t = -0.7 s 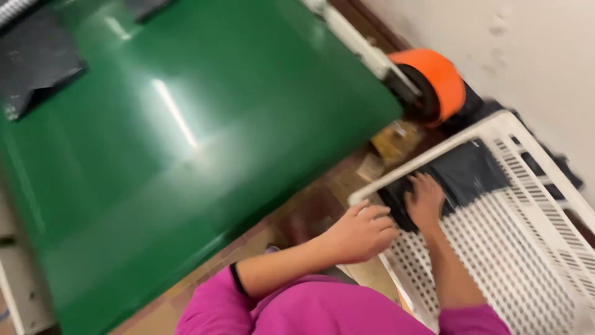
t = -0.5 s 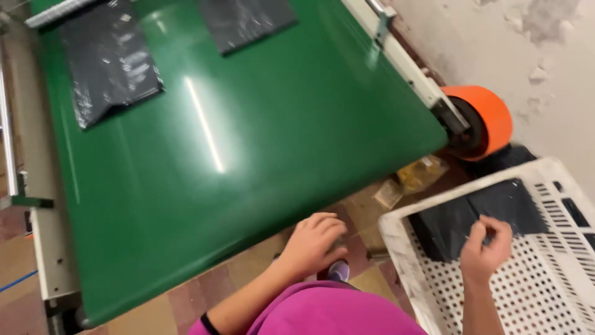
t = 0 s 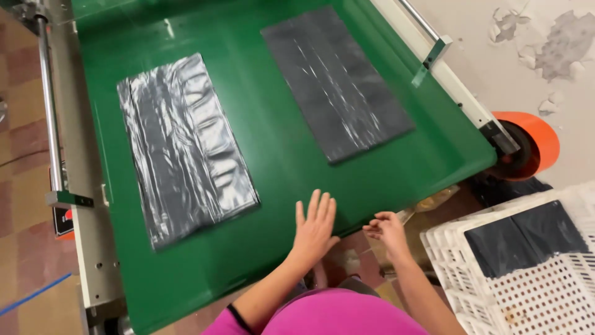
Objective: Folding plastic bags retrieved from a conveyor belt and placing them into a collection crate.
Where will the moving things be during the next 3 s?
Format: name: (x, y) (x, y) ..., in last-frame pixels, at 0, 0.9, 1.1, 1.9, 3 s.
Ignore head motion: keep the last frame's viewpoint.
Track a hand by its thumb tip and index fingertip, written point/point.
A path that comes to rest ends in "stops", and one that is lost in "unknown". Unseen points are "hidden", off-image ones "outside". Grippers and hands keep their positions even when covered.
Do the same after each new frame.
black plastic bag: (337, 84) (368, 150) (360, 154) (358, 138) (372, 148)
left hand: (338, 242)/(332, 201) (329, 131)/(325, 131) (309, 126)/(306, 129) (333, 134)/(337, 137) (349, 195)/(345, 192)
right hand: (379, 222)/(377, 215) (424, 153)/(424, 144) (394, 137)/(398, 130) (367, 109)/(367, 101) (355, 196)/(350, 175)

